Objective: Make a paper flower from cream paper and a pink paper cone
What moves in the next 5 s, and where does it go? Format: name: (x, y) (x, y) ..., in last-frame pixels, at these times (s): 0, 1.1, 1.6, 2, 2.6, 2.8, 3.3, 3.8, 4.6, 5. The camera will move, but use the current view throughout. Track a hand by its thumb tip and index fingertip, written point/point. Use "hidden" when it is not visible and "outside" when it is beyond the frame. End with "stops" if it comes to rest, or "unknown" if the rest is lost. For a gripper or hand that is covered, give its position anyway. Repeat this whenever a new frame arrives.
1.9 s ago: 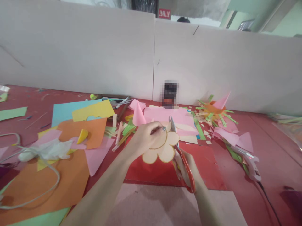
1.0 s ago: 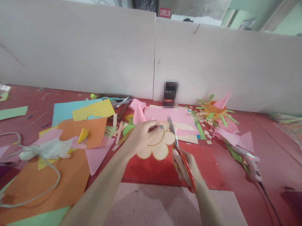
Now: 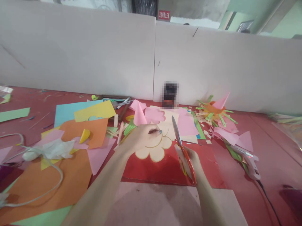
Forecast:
scissors with yellow and red handles: (182, 149) (201, 139) (204, 142) stops
cream paper flower: (154, 143) (163, 139) (163, 140) (171, 132) (171, 133) (170, 133) (171, 144) (175, 144) (170, 135) (173, 134)
left hand: (159, 133)/(157, 139) (160, 131)/(160, 135) (159, 130)/(159, 132) (167, 137)/(164, 142) (167, 134)/(164, 140) (166, 133)/(164, 137) (164, 131)/(161, 138) (168, 137)/(165, 142) (159, 128)/(155, 136) (157, 126)/(160, 131)
right hand: (176, 147)/(183, 158) (204, 144)/(206, 143) (169, 141)/(171, 147) (178, 135)/(179, 142) (179, 135)/(179, 142) (180, 134)/(179, 140) (179, 139)/(180, 145) (181, 135)/(181, 142) (179, 137)/(181, 145) (181, 136)/(184, 145)

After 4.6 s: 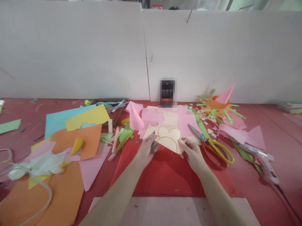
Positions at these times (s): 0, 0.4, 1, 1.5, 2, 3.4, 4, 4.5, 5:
left hand: (156, 132)/(153, 141) (155, 130)/(158, 135) (157, 134)/(161, 130) (162, 143)/(161, 135) (165, 143)/(162, 133) (163, 137)/(165, 140) (164, 138)/(166, 138) (162, 136)/(158, 144) (157, 132)/(164, 137)
right hand: (180, 141)/(183, 150) (182, 139)/(187, 149) (176, 143)/(182, 150) (179, 141)/(183, 149) (186, 139)/(183, 141) (180, 140)/(177, 138) (181, 139)/(178, 140) (184, 138)/(183, 142) (183, 138)/(182, 141)

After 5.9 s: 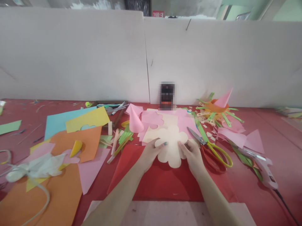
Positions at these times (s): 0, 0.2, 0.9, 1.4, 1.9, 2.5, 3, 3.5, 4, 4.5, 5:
cream paper flower: (171, 146) (171, 145) (175, 147) (175, 145) (171, 144) (172, 154) (169, 158) (173, 163) (175, 159) (173, 153) (172, 148)
left hand: (166, 143)/(167, 142) (167, 144)/(167, 145) (164, 142)/(162, 149) (162, 141)/(157, 147) (165, 141)/(167, 141) (168, 147)/(168, 146) (162, 145)/(165, 145) (165, 151)/(167, 151) (161, 147)/(161, 152) (154, 135)/(162, 138) (165, 145)/(167, 147)
right hand: (180, 142)/(178, 145) (180, 143)/(178, 146) (182, 144)/(178, 142) (185, 142)/(184, 143) (182, 142)/(182, 147) (181, 144)/(185, 152) (181, 146)/(178, 148) (180, 145)/(181, 151) (183, 143)/(183, 148) (185, 142)/(186, 147) (185, 141)/(183, 143)

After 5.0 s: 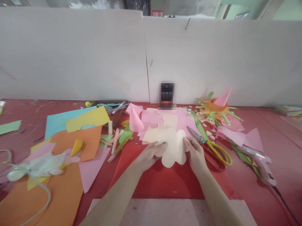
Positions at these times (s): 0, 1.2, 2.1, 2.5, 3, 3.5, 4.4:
left hand: (165, 144)/(167, 146) (159, 138)/(169, 138) (167, 144)/(171, 140) (167, 143)/(171, 141) (166, 143)/(167, 143) (163, 139)/(164, 141) (172, 150)/(173, 148)

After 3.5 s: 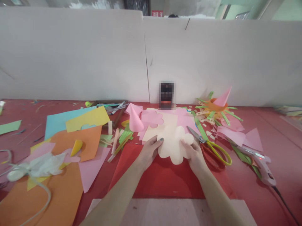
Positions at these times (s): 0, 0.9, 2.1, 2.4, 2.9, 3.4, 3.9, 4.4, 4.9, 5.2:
cream paper flower: (174, 144) (175, 147) (178, 139) (182, 129) (171, 142) (170, 141) (171, 142) (169, 142) (171, 142) (173, 141)
left hand: (163, 139)/(164, 141) (172, 149)/(173, 148) (163, 140)/(161, 143) (160, 136)/(163, 145) (156, 134)/(166, 135) (165, 141)/(166, 135) (162, 139)/(161, 133) (156, 136)/(158, 135) (164, 141)/(163, 143) (165, 142)/(163, 144)
right hand: (183, 142)/(180, 139) (184, 142)/(184, 145) (190, 137)/(190, 142) (194, 137)/(194, 137) (183, 143)/(181, 146) (191, 137)/(183, 131) (181, 141)/(180, 135) (177, 143)/(178, 138) (182, 141)/(183, 137) (190, 138)/(185, 140)

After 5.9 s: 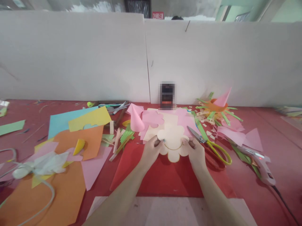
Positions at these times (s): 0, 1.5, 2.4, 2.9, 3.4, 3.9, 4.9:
cream paper flower: (173, 141) (171, 159) (170, 168) stops
pink paper cone: (136, 121) (161, 145) (166, 153) stops
left hand: (165, 140)/(163, 144) (167, 157)/(163, 134) (170, 167)/(164, 140) (170, 168)/(163, 139) (169, 165)/(165, 140) stops
right hand: (184, 139)/(183, 140) (178, 149)/(179, 151) (178, 150)/(176, 151) (180, 150)/(178, 150) stops

